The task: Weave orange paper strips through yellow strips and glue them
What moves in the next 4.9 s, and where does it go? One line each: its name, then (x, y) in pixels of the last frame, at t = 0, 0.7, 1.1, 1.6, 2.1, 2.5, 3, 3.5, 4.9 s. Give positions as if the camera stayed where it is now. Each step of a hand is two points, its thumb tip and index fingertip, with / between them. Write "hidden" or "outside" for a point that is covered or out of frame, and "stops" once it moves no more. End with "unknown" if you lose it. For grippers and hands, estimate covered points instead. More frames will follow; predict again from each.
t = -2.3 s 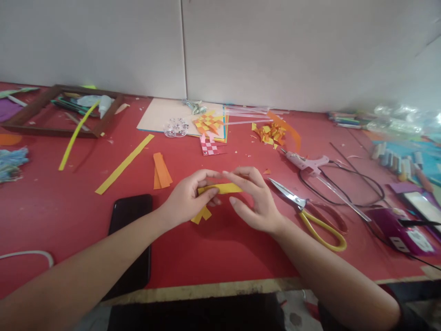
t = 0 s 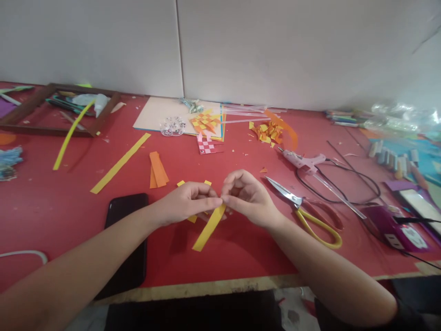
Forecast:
yellow paper strip: (210, 227) (211, 226) (210, 225) (223, 186) (222, 171) (222, 171) (222, 170) (222, 171) (237, 182)
left hand: (225, 201)/(220, 208) (225, 210)/(214, 212) (224, 209)/(214, 210) (222, 194)/(215, 191) (208, 172)/(203, 173) (206, 171)/(203, 170) (206, 171)/(202, 171) (206, 170)/(201, 172) (222, 207)/(215, 203)
right hand: (223, 198)/(229, 188) (219, 201)/(224, 203) (218, 198)/(223, 201) (237, 170)/(239, 176) (239, 169)/(240, 169) (238, 169)/(242, 171) (242, 168)/(246, 168) (241, 167)/(244, 170) (238, 165)/(248, 161)

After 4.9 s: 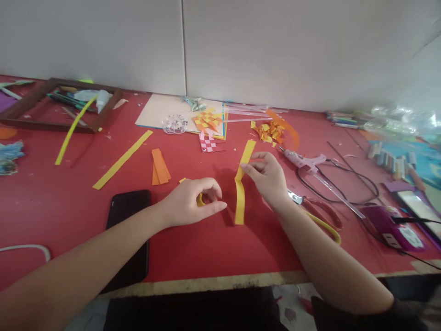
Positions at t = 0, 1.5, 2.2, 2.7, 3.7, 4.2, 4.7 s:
yellow paper strip: (239, 180) (230, 187) (230, 187) (230, 187) (229, 187) (225, 190) (223, 191)
yellow paper strip: (201, 199) (214, 187) (208, 205) (219, 193) (212, 189) (217, 192) (216, 192)
left hand: (224, 204)/(217, 200) (208, 186)/(206, 188) (205, 181)/(199, 184) (219, 186)/(220, 182) (211, 182)/(213, 174) (218, 197)/(217, 185) (216, 198)/(217, 183)
right hand: (240, 164)/(250, 160) (216, 190)/(220, 184) (215, 191)/(212, 190) (227, 182)/(223, 184) (229, 186)/(224, 181) (226, 187)/(220, 186) (225, 189)/(221, 185)

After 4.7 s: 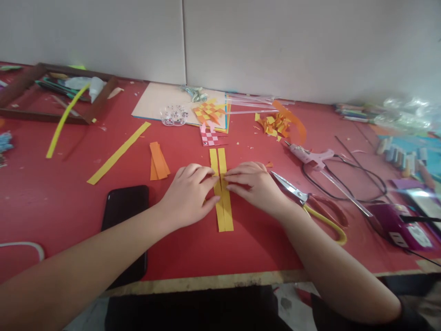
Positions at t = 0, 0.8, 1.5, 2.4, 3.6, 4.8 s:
yellow paper strip: (204, 205) (204, 205) (204, 205) (212, 185) (194, 168) (207, 194)
left hand: (217, 195)/(218, 179) (217, 195)/(219, 178) (205, 183)/(202, 168) (223, 181)/(220, 185) (193, 149)/(196, 150) (199, 184)/(203, 180)
right hand: (227, 184)/(223, 181) (226, 185)/(220, 183) (233, 177)/(224, 171) (222, 194)/(222, 181) (219, 211)/(227, 213) (213, 204)/(210, 198)

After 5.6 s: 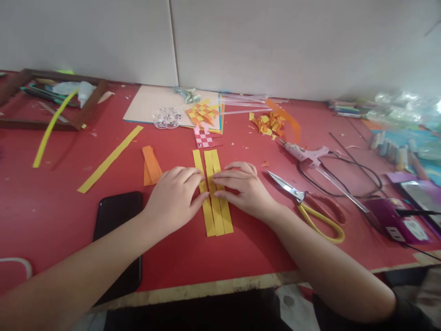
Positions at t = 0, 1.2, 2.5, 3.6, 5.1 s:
left hand: (205, 191)/(204, 180) (203, 193)/(205, 184) (204, 191)/(205, 184) (203, 183)/(202, 169) (221, 237)/(218, 206)
right hand: (216, 191)/(212, 183) (216, 190)/(213, 181) (222, 184)/(218, 183) (228, 177)/(224, 177) (210, 160)/(208, 150)

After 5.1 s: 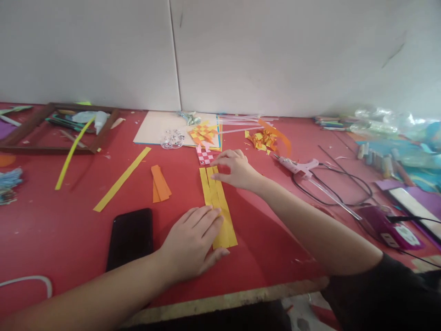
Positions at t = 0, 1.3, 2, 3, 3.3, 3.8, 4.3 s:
yellow paper strip: (215, 200) (216, 197) (219, 205) (223, 225) stops
left hand: (226, 249)/(222, 219) (228, 247)/(222, 217) (228, 248)/(221, 217) (205, 224)/(213, 218) (208, 224)/(212, 209) stops
right hand: (212, 176)/(210, 167) (217, 184)/(217, 173) (225, 206)/(218, 206) (230, 218)/(217, 214) (226, 216)/(218, 212) (225, 217)/(218, 214) (224, 219)/(216, 212)

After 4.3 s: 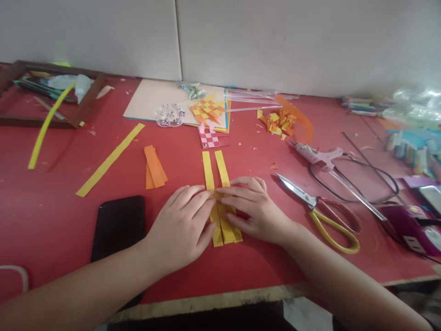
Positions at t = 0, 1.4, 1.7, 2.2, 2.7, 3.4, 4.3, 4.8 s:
right hand: (228, 212)/(218, 204) (228, 212)/(222, 207) (227, 211)/(222, 206) (227, 214)/(222, 206) (225, 214)/(220, 205) (223, 240)/(219, 202) (223, 237)/(219, 203) (228, 231)/(221, 208)

